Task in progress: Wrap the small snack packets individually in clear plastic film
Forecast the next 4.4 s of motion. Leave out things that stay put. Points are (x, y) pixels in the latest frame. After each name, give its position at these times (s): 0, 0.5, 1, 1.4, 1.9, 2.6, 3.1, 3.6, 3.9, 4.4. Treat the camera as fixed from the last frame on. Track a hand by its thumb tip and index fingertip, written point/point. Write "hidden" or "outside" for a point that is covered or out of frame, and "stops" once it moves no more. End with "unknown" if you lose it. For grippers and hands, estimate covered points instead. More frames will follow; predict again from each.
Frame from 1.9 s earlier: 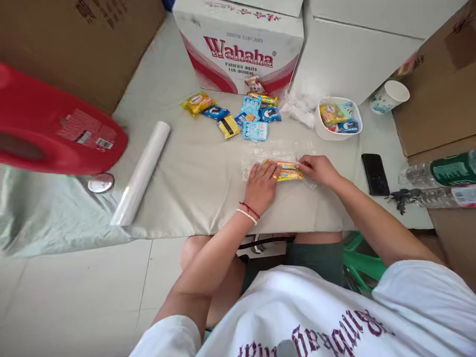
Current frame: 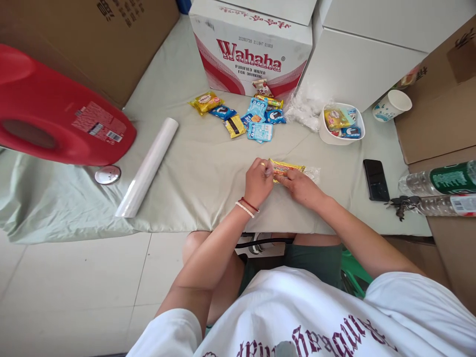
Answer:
yellow and orange striped snack packet: (286, 171) (287, 171) (284, 171) (281, 166) (278, 163) (273, 165) (360, 126) (346, 121) (347, 119) (350, 121)
clear plastic film sheet: (292, 173) (293, 174) (286, 172) (281, 167) (278, 164) (273, 165) (360, 126) (346, 121) (347, 119) (350, 121)
left hand: (269, 172)/(273, 172) (285, 188)/(290, 172) (284, 187)/(290, 173) (283, 189)/(288, 171) (272, 179)/(265, 149) (273, 168)/(269, 158) (280, 171)/(275, 166) (276, 168)/(274, 166) (272, 164)/(270, 163) (268, 163)/(266, 163)
right hand: (284, 183)/(272, 177) (313, 173)/(318, 166) (296, 167)/(295, 167) (287, 176)/(281, 168) (282, 174)/(278, 164) (282, 172)/(278, 157) (363, 122)/(356, 121) (356, 115)/(355, 117) (360, 107)/(359, 108) (304, 91)/(304, 92)

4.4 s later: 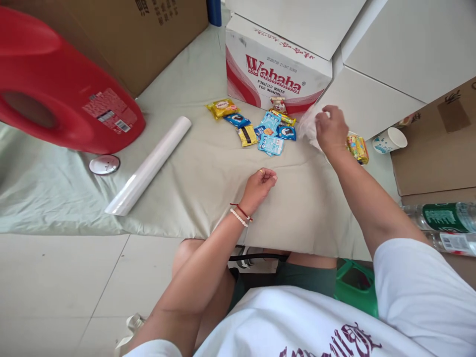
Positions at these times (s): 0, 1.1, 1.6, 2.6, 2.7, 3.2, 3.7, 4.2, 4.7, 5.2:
clear plastic film sheet: (309, 126) (294, 183) (301, 193) (286, 177) (287, 179) (280, 184) (284, 184) (293, 180) (302, 185) (299, 191)
left hand: (277, 178)/(275, 177) (280, 178)/(277, 181) (287, 198)/(284, 184) (267, 179)/(264, 174) (268, 179)/(263, 173) (258, 170)/(259, 172) (252, 170)/(249, 166) (269, 180)/(267, 163) (278, 187)/(282, 175) (280, 191)/(280, 174)
right hand: (319, 116)/(318, 116) (310, 179)/(310, 181) (319, 180)/(320, 185) (298, 184)/(301, 178) (291, 188)/(295, 178) (302, 190)/(299, 190) (306, 172)/(309, 174) (320, 152)/(319, 155) (297, 219)/(290, 205) (283, 159)/(290, 158)

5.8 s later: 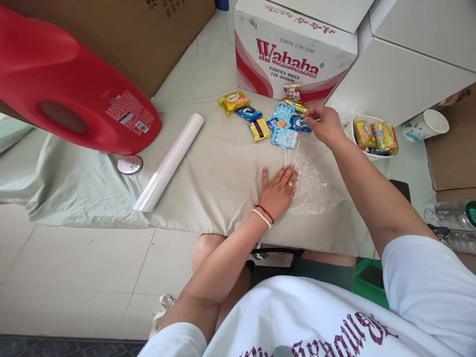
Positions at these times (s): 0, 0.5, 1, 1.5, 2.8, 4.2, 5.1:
clear plastic film sheet: (314, 177) (314, 183) (313, 178) (317, 180) (305, 186) (308, 183) (303, 188)
yellow snack packet with black stripe: (260, 130) (260, 130) (260, 130) (260, 130) (278, 132) (314, 147) (314, 147)
puffy yellow snack packet with red logo: (234, 101) (234, 101) (234, 101) (234, 101) (234, 101) (312, 122) (316, 167)
left hand: (293, 188)/(299, 172) (297, 185)/(289, 166) (296, 186)/(288, 165) (297, 186)/(289, 165) (301, 190)/(291, 170) (300, 193)/(292, 167) (292, 184)/(280, 165)
right hand: (304, 122)/(302, 121) (338, 210)/(338, 195) (334, 189)/(338, 188) (346, 193)/(353, 196) (275, 141)/(280, 125) (317, 120)/(313, 112) (318, 174)/(314, 162)

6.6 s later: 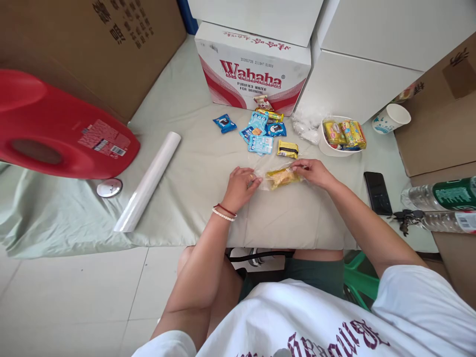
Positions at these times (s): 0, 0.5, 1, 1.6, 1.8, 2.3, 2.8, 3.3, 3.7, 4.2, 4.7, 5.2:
clear plastic film sheet: (278, 175) (277, 181) (284, 182) (281, 182) (281, 184) (281, 184) (282, 182) (271, 179) (266, 183) (342, 132) (338, 128) (344, 128)
yellow snack packet with black stripe: (288, 150) (288, 150) (284, 144) (285, 136) stops
puffy yellow snack packet with red logo: (283, 177) (281, 187) (283, 185) (284, 186) (276, 186) (275, 185) (274, 181) (271, 179) (267, 183) (342, 132) (338, 128) (344, 128)
left hand: (259, 181)/(257, 187) (243, 175)/(238, 170) (274, 190)/(284, 183) (273, 190)/(281, 187) (261, 188)/(272, 190) (257, 184)/(256, 180) (277, 191)/(285, 185) (274, 192)/(282, 187) (248, 185)/(259, 182) (253, 183)/(260, 184) stops
right hand: (293, 170)/(291, 171) (298, 182)/(294, 183) (292, 154)/(286, 155) (281, 172)/(277, 171) (282, 192)/(271, 188) (282, 193)/(271, 192) (292, 196)/(283, 193) (283, 174)/(279, 174) (263, 187)/(263, 175) (356, 116)/(354, 110) (352, 113)/(350, 114) (370, 190)/(386, 192)

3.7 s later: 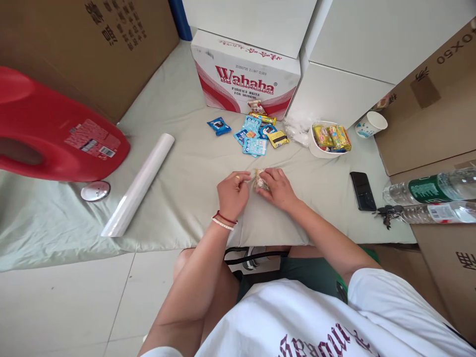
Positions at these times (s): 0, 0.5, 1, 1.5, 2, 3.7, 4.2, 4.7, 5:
clear plastic film sheet: (262, 182) (330, 135) (326, 131) (331, 132) stops
puffy yellow snack packet with red logo: (262, 182) (330, 135) (326, 131) (331, 132) stops
clear plastic film sheet: hidden hidden hidden hidden hidden (296, 140) (296, 138) (282, 176) (270, 192)
left hand: (243, 185)/(254, 182) (248, 183)/(256, 184) (250, 182)/(257, 183) (251, 182)/(258, 183) (251, 182)/(258, 181) (254, 184)/(261, 183) (251, 182)/(258, 181) (263, 178)/(265, 177) (276, 182)/(265, 169)
right hand: (258, 187)/(257, 176) (341, 121)/(340, 116) (338, 118)/(336, 119) (356, 189)/(370, 191) (351, 190)/(368, 189) unknown

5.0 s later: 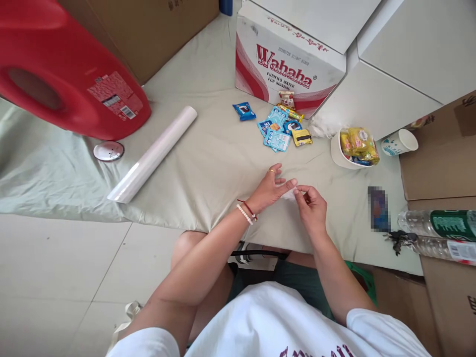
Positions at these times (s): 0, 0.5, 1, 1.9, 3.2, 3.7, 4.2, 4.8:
clear plastic film sheet: (290, 191) (294, 180) (296, 189) (302, 190) (287, 181) (287, 179) (291, 184) (287, 185)
left hand: (296, 182)/(284, 166) (282, 178)/(279, 173) (286, 192)/(287, 180) (280, 166)/(276, 178) (264, 150)/(262, 154) (279, 174)/(277, 179) (264, 162)/(260, 173) (256, 164)/(255, 163)
right hand: (295, 190)/(295, 192) (306, 186)/(308, 189) (309, 188)/(304, 179) (329, 193)/(331, 192) (304, 190)/(303, 189) (299, 175)/(303, 181) (316, 181)/(316, 187) (316, 186)/(314, 191)

